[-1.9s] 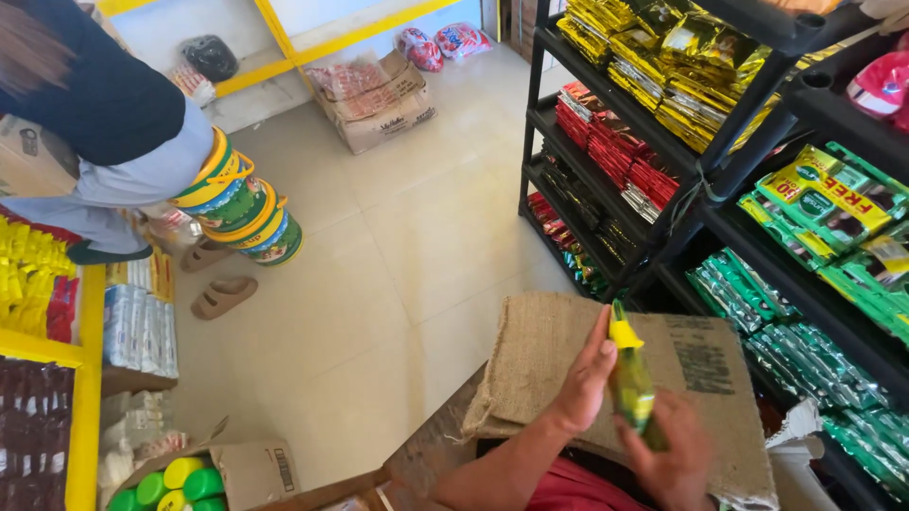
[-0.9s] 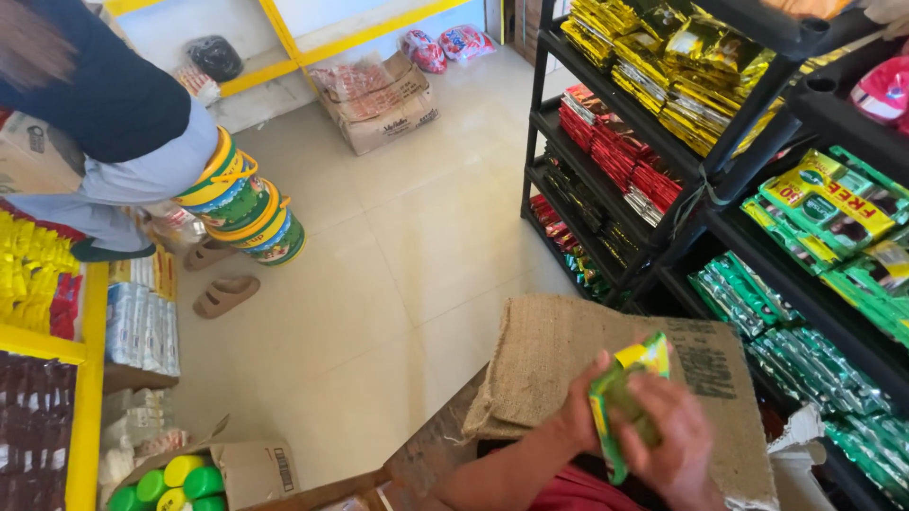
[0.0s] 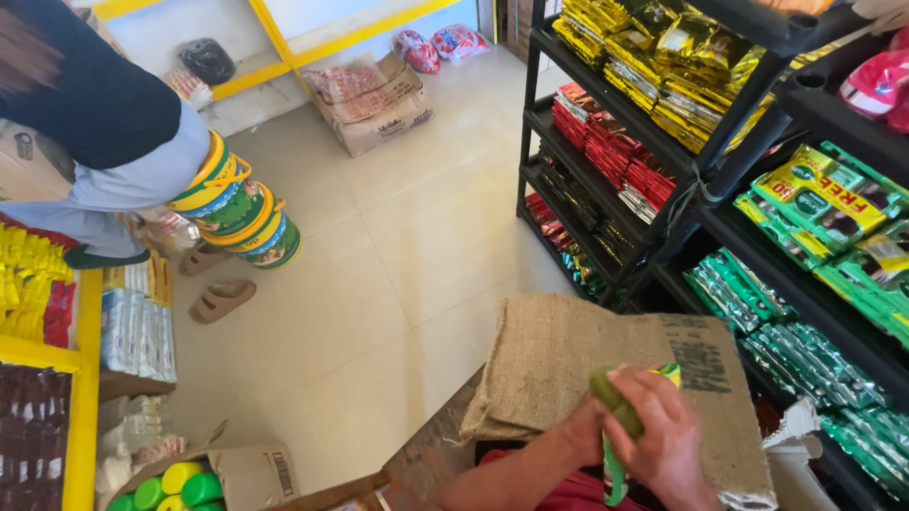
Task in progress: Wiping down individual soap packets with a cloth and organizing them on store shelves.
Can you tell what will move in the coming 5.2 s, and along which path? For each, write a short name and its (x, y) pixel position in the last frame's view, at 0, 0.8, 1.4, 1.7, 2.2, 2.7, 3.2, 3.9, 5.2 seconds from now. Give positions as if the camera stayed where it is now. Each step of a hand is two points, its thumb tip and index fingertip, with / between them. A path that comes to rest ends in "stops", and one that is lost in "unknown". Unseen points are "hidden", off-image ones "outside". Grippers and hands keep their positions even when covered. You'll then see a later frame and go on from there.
green and yellow Sunsilk sachet pack: (633, 419) (629, 412) (637, 416) (621, 385) (628, 392) (632, 403) (621, 383) (639, 404) (633, 392)
olive green cloth: (616, 402) (616, 407) (620, 406) (608, 429) (610, 406) (616, 411) stops
left hand: (616, 349)/(638, 380) (613, 353)/(623, 391) (616, 347)/(651, 376) (598, 338)/(641, 339) (606, 342)/(654, 372) (611, 354)/(639, 392) (599, 345)/(627, 330) (610, 359)/(654, 356) (604, 351)/(644, 344)
right hand: (602, 414)/(614, 376) (599, 412)/(614, 381) (605, 411)/(619, 379) (592, 440)/(603, 407) (598, 423)/(610, 393) (603, 424)/(619, 392) stops

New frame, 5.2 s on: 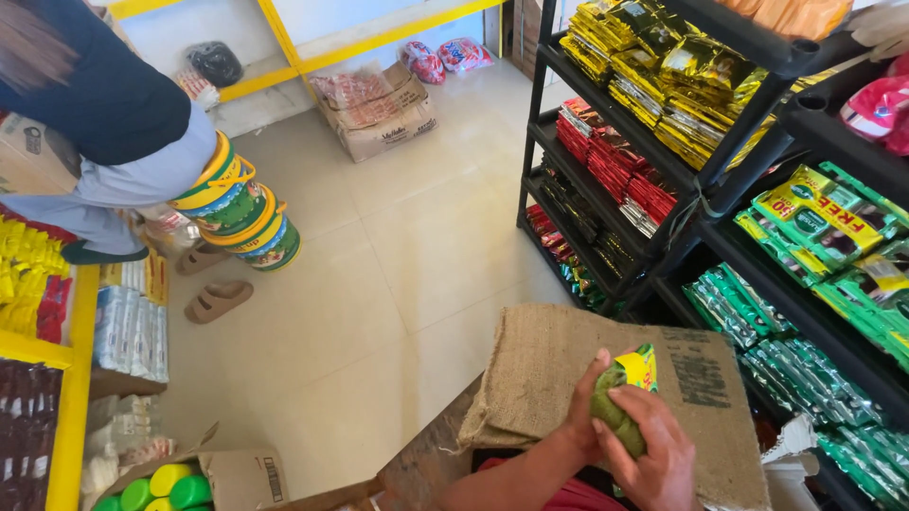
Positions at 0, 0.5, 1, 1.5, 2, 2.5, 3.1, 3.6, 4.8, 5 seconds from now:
green and yellow Sunsilk sachet pack: (631, 396) (624, 385) (618, 380) (609, 374) (634, 400) (622, 382) (611, 372) (640, 406) (631, 384) (642, 416)
olive green cloth: (616, 412) (619, 413) (616, 427) (612, 438) (623, 416) (619, 432) (615, 441) (626, 412) (622, 419) (629, 401)
left hand: (602, 355)/(642, 348) (598, 348)/(636, 338) (591, 341)/(629, 350) (567, 327)/(617, 331) (606, 355)/(644, 360) (594, 340)/(635, 338) (573, 325)/(624, 335) (614, 355)/(640, 394) (592, 338)/(648, 360) (614, 355)/(645, 392)
right hand: (598, 430)/(616, 396) (601, 428)/(619, 394) (599, 436)/(617, 405) (597, 453)/(609, 420) (607, 433)/(622, 400) (602, 441)/(615, 408) (599, 454)/(611, 422) (607, 425)/(627, 393) (605, 424)/(621, 393) (612, 409)/(629, 379)

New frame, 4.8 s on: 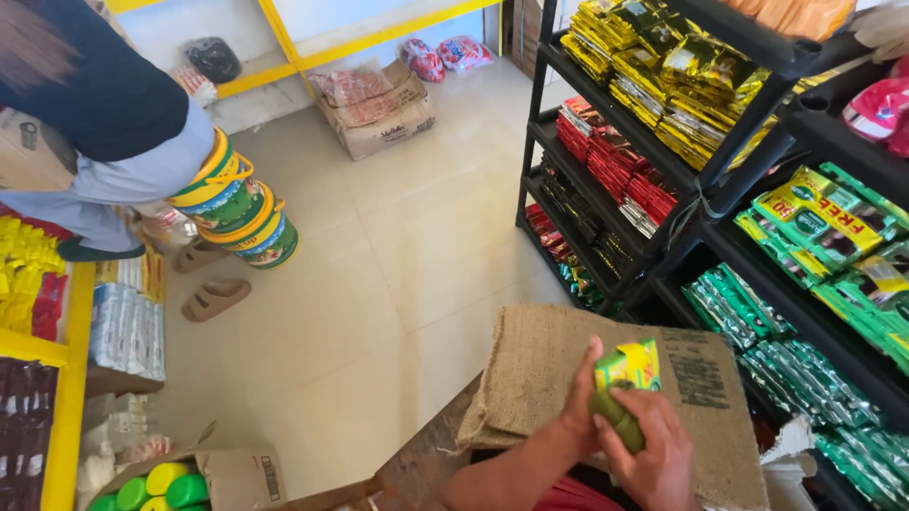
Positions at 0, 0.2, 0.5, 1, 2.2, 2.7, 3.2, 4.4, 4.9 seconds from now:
green and yellow Sunsilk sachet pack: (628, 383) (638, 416) (626, 381) (631, 381) (618, 372) (616, 368) (625, 379) (631, 389) (642, 415)
olive green cloth: (618, 417) (626, 400) (620, 436) (623, 428) (614, 428) (612, 430) (616, 424) (620, 430) (630, 408)
left hand: (590, 337)/(645, 360) (611, 354)/(641, 392) (587, 334)/(641, 349) (596, 332)/(646, 346) (576, 327)/(633, 337) (568, 320)/(623, 322) (585, 333)/(638, 339) (595, 339)/(646, 358) (615, 356)/(658, 388)
right hand: (601, 423)/(618, 392) (609, 408)/(626, 378) (603, 445)/(619, 416) (606, 437)/(624, 405) (599, 437)/(612, 407) (597, 441)/(612, 409) (599, 432)/(617, 402) (605, 435)/(625, 409) (613, 412)/(635, 387)

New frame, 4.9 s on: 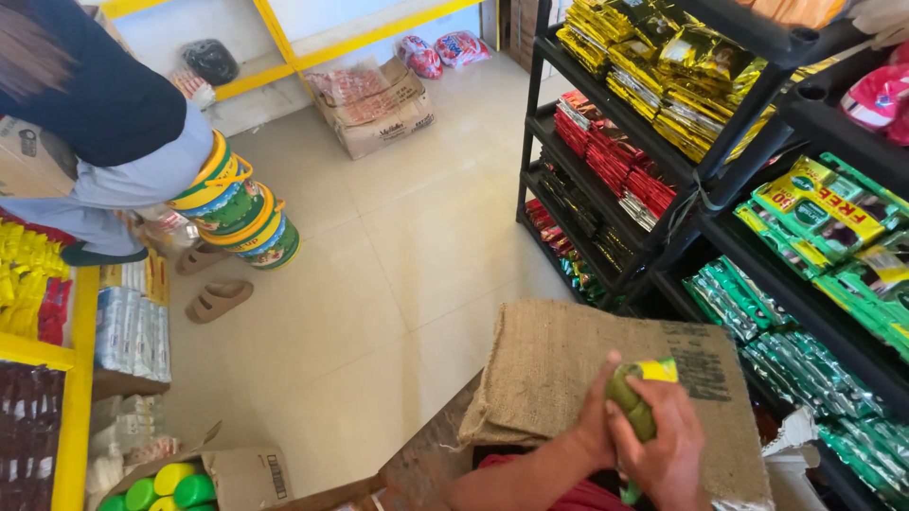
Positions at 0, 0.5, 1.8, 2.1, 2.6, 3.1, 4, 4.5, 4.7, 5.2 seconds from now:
green and yellow Sunsilk sachet pack: (643, 409) (644, 415) (643, 399) (662, 365) (631, 372) (598, 341) (612, 396) (624, 422) (612, 387) (605, 386)
olive green cloth: (631, 402) (628, 392) (677, 481) (694, 421) (642, 398) (656, 406) (654, 373) (671, 369) (669, 396) (673, 389)
left hand: (615, 350)/(659, 381) (607, 345)/(642, 377) (562, 311)/(585, 322) (616, 350)/(641, 329) (609, 342)/(643, 360) (558, 325)/(618, 326) (576, 351)/(634, 367) (594, 361)/(652, 380) (565, 336)/(628, 355) (560, 335)/(631, 347)
right hand: (614, 407)/(635, 381) (611, 397)/(630, 369) (670, 432)/(671, 398) (656, 413)/(698, 388) (628, 404)/(637, 373) (646, 409)/(664, 384) (639, 375)/(661, 351) (655, 366)/(676, 343) (652, 399)/(673, 373) (657, 389)/(680, 369)

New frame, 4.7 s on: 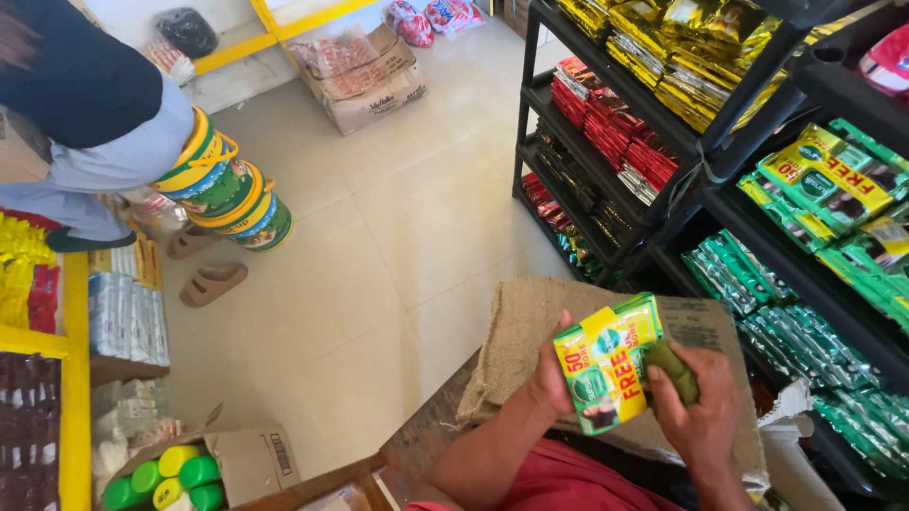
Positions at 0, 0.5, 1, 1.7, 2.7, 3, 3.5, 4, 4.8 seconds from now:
green and yellow Sunsilk sachet pack: (614, 362) (606, 362) (625, 389) (596, 344) (602, 327) (613, 347) (595, 327) (581, 335) (623, 386)
olive green cloth: (672, 370) (676, 362) (662, 325) (652, 359) (629, 380) (635, 359) (674, 385) (635, 405) (656, 456)
left hand: (565, 312)/(630, 329) (559, 311)/(633, 321) (589, 329)/(649, 347) (554, 300)/(625, 306) (547, 292)/(607, 292) (572, 312)/(634, 327) (532, 281)/(612, 276) (514, 286)/(609, 281) (600, 333)/(642, 364)
right hand: (654, 373)/(676, 347) (659, 364)/(683, 343) (649, 340)/(675, 297) (636, 377)/(665, 346) (615, 402)/(635, 372) (624, 372)/(639, 346) (681, 360)/(686, 341) (617, 410)/(628, 389) (678, 438)/(682, 392)

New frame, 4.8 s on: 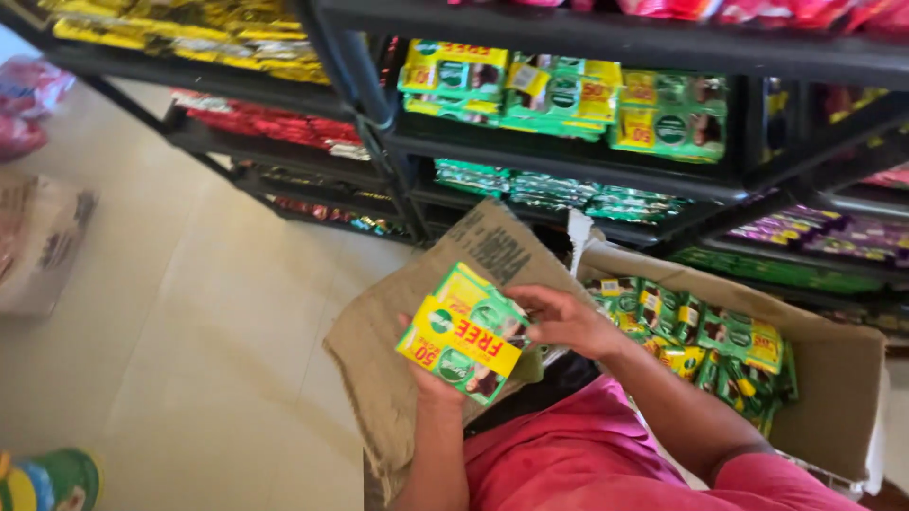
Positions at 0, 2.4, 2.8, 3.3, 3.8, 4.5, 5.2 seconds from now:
green and yellow Sunsilk sachet pack: (466, 332) (649, 139) (663, 134) (668, 144) stops
green and yellow Sunsilk sachet pack: hidden hidden hidden hidden (739, 395) (742, 325) (485, 347)
left hand: (416, 308)/(466, 297) (519, 328)/(519, 307) (519, 327)/(518, 309) (496, 329)/(499, 312) (451, 331)/(454, 312) (454, 330)/(456, 310) (419, 331)/(441, 297)
right hand: (526, 335)/(506, 292) (637, 155)/(665, 127) (644, 158)/(669, 111) (702, 233)/(704, 221) (729, 364)/(766, 370) (759, 337)/(786, 336) (539, 327)/(540, 279)

